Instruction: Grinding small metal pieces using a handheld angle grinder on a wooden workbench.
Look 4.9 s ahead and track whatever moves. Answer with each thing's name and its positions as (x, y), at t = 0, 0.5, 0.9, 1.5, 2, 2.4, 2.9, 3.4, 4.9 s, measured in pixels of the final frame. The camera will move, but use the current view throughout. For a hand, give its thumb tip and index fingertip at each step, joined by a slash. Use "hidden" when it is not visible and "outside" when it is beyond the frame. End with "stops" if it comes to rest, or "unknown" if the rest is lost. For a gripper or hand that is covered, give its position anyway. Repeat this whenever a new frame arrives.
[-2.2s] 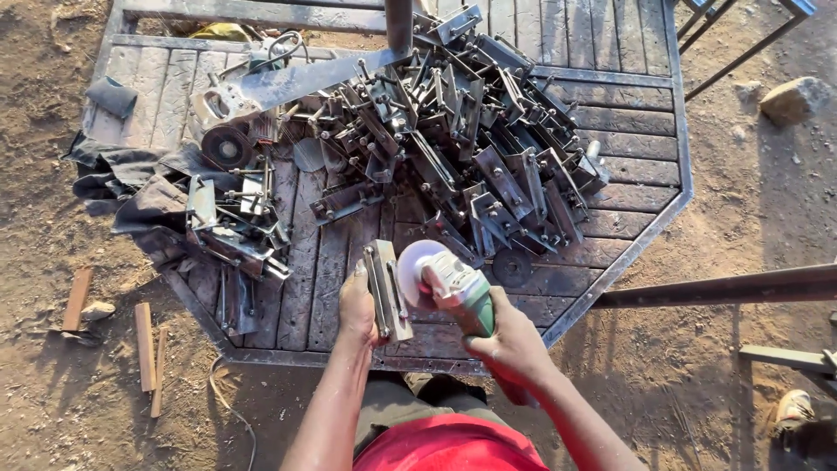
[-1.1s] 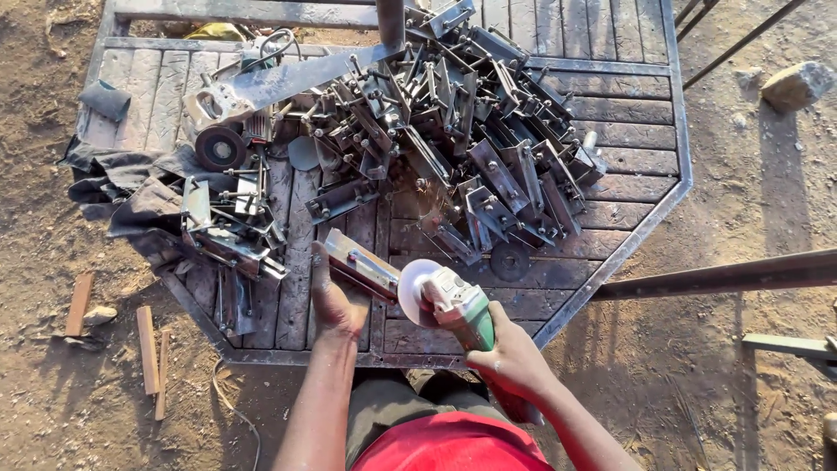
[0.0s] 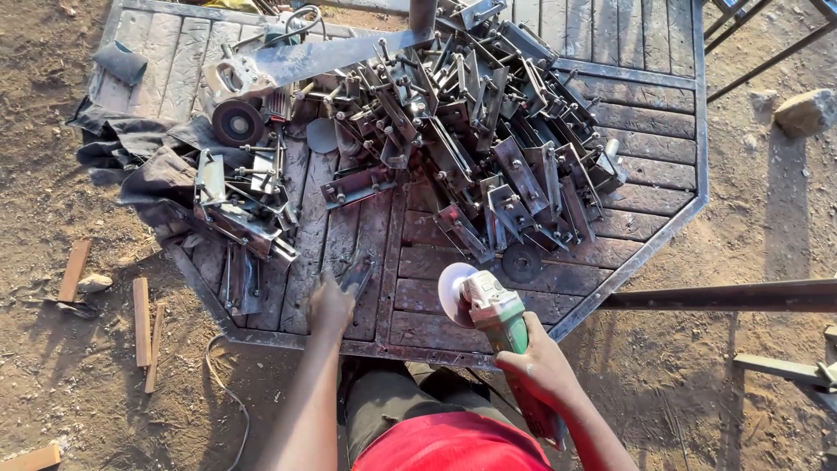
green angle grinder: (506, 334) (506, 338) (495, 332) (493, 329) (501, 331) (503, 333) (503, 339) (521, 349) (538, 361)
metal bracket with bolts: (354, 279) (373, 299) (377, 294) (381, 283) (376, 282) (359, 277) (387, 275) (396, 258) (369, 223)
left hand: (356, 284)/(327, 269) (358, 275)/(342, 285) (361, 266)/(362, 272) (380, 283)/(371, 273) (375, 279)/(370, 281) (358, 267)/(357, 260) (359, 295)/(359, 294) (390, 288)/(395, 267) (370, 219)/(372, 208)
right hand: (498, 359)/(514, 339) (495, 364)/(512, 343) (487, 362)/(504, 337) (480, 357)/(498, 327) (486, 362)/(505, 328) (488, 362)/(507, 328) (490, 366)/(510, 339) (506, 374)/(523, 349) (522, 381)/(540, 364)

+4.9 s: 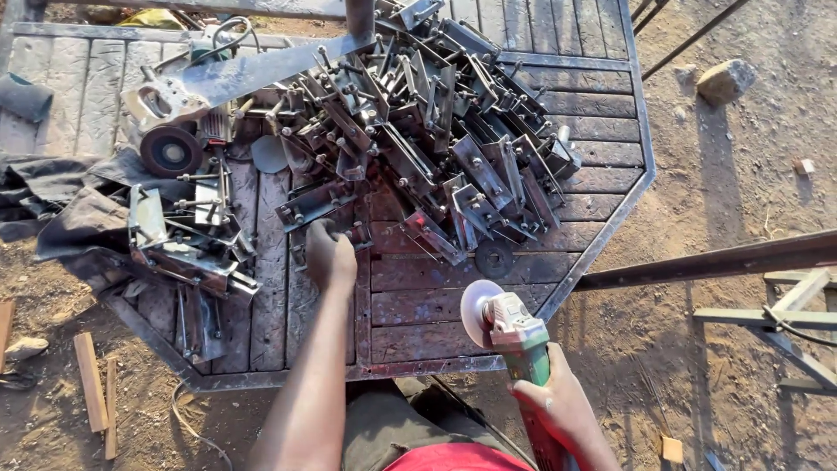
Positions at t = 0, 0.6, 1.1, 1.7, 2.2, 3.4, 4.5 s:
green angle grinder: (527, 362) (529, 344) (517, 329) (521, 336) (492, 312) (498, 340) (516, 366)
metal bracket with bolts: (332, 245) (330, 282) (328, 333) (345, 316) (410, 299) (407, 288) (386, 285)
left hand: (332, 240)/(333, 228) (335, 286)/(341, 271) (339, 340)/(334, 345) (333, 308)/(334, 311) (374, 280)/(417, 273) (374, 278)/(399, 255) (365, 270)/(374, 267)
right hand: (515, 386)/(529, 364) (516, 367)/(532, 346) (509, 351)/(518, 327) (512, 362)/(523, 335) (488, 345)/(502, 309) (498, 378)/(509, 334) (517, 404)/(522, 357)

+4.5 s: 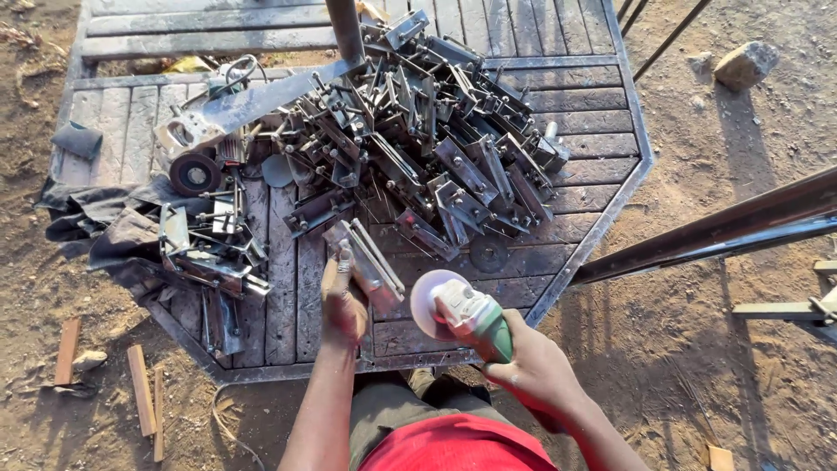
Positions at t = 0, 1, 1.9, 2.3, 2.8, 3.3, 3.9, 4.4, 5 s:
green angle grinder: (490, 336) (499, 320) (493, 329) (481, 336) (472, 341) (469, 340) (460, 332) (460, 317) (468, 303)
metal bracket with bolts: (366, 266) (409, 297) (396, 293) (388, 293) (380, 299) (352, 286) (341, 263) (346, 273) (360, 318)
left hand: (346, 252)/(355, 251) (395, 259)/(414, 266) (383, 256)/(397, 263) (380, 258)/(392, 263) (367, 266)/(386, 271) (320, 259)/(343, 260) (306, 236)/(336, 245) (316, 242)/(352, 253) (351, 274)/(372, 294)
right hand: (490, 371)/(498, 329) (494, 355)/(492, 313) (483, 363)/(494, 331) (468, 370)/(479, 327) (463, 380)/(466, 323) (465, 377)/(467, 320) (456, 370)/(456, 319) (455, 354)/(457, 309) (458, 338)/(471, 288)

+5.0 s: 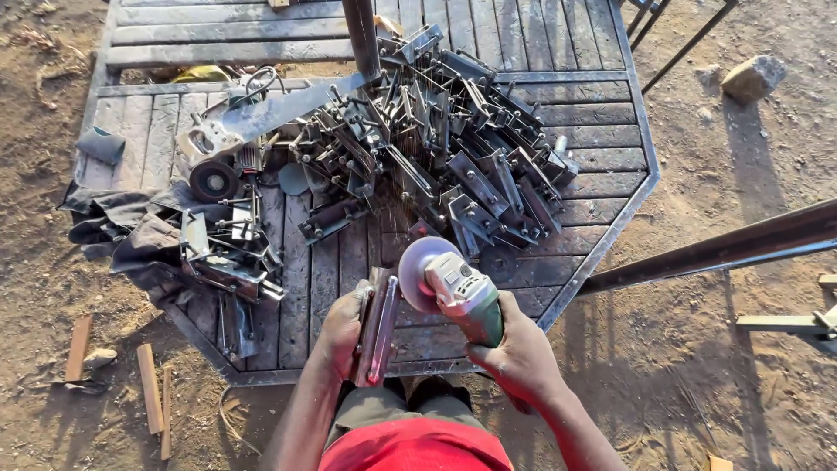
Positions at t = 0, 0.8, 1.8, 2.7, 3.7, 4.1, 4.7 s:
green angle grinder: (480, 315) (431, 302) (413, 306) (389, 302) (307, 241) (299, 235) (306, 239)
metal bracket with bolts: (375, 327) (314, 301) (288, 288) (281, 263) (233, 163) (223, 163) (229, 173)
left hand: (367, 285)/(386, 305) (316, 286)/(329, 299) (302, 264)/(313, 278) (258, 218)/(286, 256) (241, 109)/(265, 137) (236, 111)/(227, 151) (237, 114)/(240, 160)
right hand: (470, 350)/(483, 301) (410, 337)/(442, 311) (390, 334)/(422, 304) (365, 329)/(392, 291) (309, 245)/(288, 237) (298, 243)/(281, 238) (302, 246)/(287, 245)

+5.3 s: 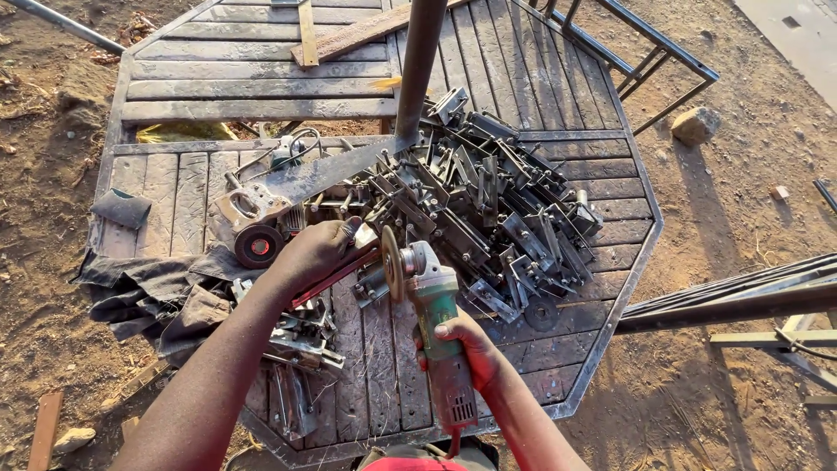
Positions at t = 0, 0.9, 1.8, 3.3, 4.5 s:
green angle grinder: (438, 321) (457, 331) (448, 327) (466, 337) (497, 345)
metal bracket with bolts: (336, 266) (356, 278) (347, 281) (352, 271) (383, 351)
left hand: (359, 217)/(352, 250) (366, 285)/(358, 284) (351, 285)/(352, 285) (354, 277)/(361, 274) (379, 363)/(377, 373)
right hand: (435, 334)/(421, 309) (454, 346)/(441, 323) (443, 350)/(436, 318) (460, 353)/(454, 329) (485, 361)/(491, 343)

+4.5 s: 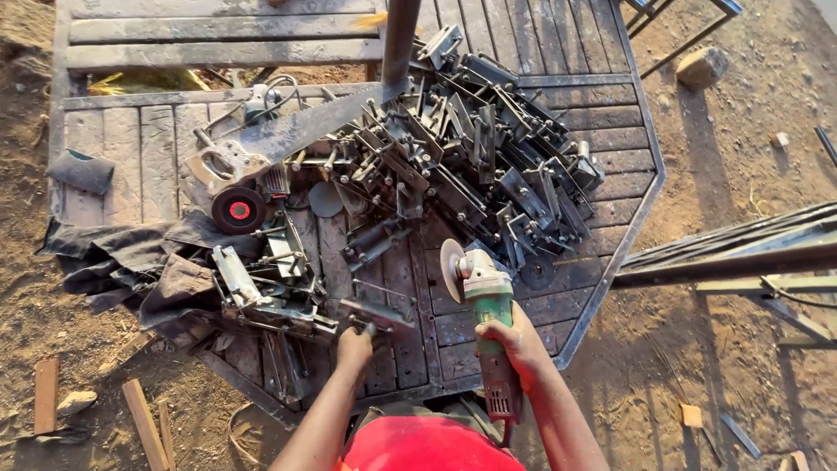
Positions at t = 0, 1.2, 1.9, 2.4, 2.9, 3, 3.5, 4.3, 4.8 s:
green angle grinder: (492, 311) (516, 346) (501, 339) (506, 341) (502, 346) (503, 345) (498, 344) (513, 351) (507, 348)
metal bracket with bolts: (375, 314) (388, 317) (406, 320) (398, 313) (396, 308) (398, 310) (403, 324) (398, 293) (395, 300)
left hand: (372, 327)/(370, 336) (414, 316)/(384, 320) (423, 307)/(402, 329) (409, 305)/(393, 313) (395, 304)/(384, 311) (406, 305)/(385, 311) (414, 321)/(395, 322) (393, 300)/(393, 301) (405, 304)/(399, 302)
right hand: (479, 329)/(485, 309) (500, 361)/(511, 342) (492, 369)/(514, 345) (504, 373)/(518, 340) (500, 380)/(513, 345) (497, 378)/(515, 348) (492, 378)/(511, 337) (505, 374)/(496, 340) (503, 373)/(493, 338)

